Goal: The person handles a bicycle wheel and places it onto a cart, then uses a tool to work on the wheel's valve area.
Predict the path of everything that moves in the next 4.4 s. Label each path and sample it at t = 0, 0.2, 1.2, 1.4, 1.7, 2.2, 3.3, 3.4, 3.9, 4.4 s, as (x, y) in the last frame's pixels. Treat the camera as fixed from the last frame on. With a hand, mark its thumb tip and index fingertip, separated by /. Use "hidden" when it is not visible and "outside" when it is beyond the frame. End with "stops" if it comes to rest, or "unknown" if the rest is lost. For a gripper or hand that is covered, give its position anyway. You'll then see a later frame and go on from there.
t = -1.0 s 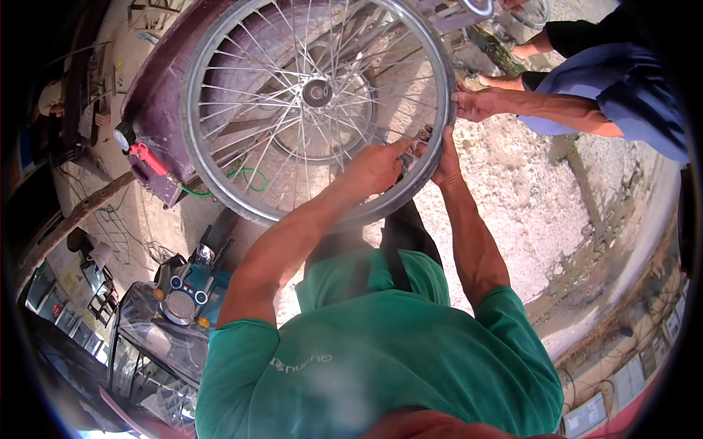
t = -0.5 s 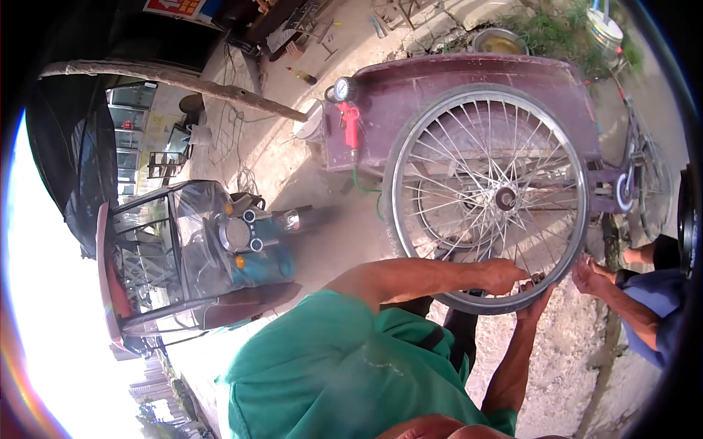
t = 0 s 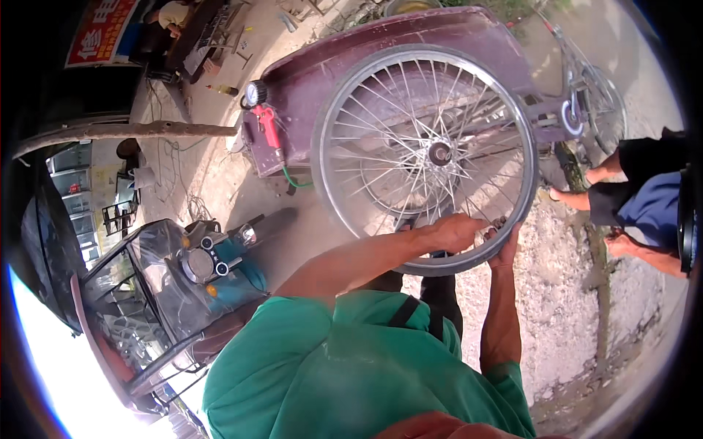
right hand: (506, 223)/(498, 217) (513, 219)/(492, 216) (489, 231)/(493, 222) (493, 232)/(492, 221) stops

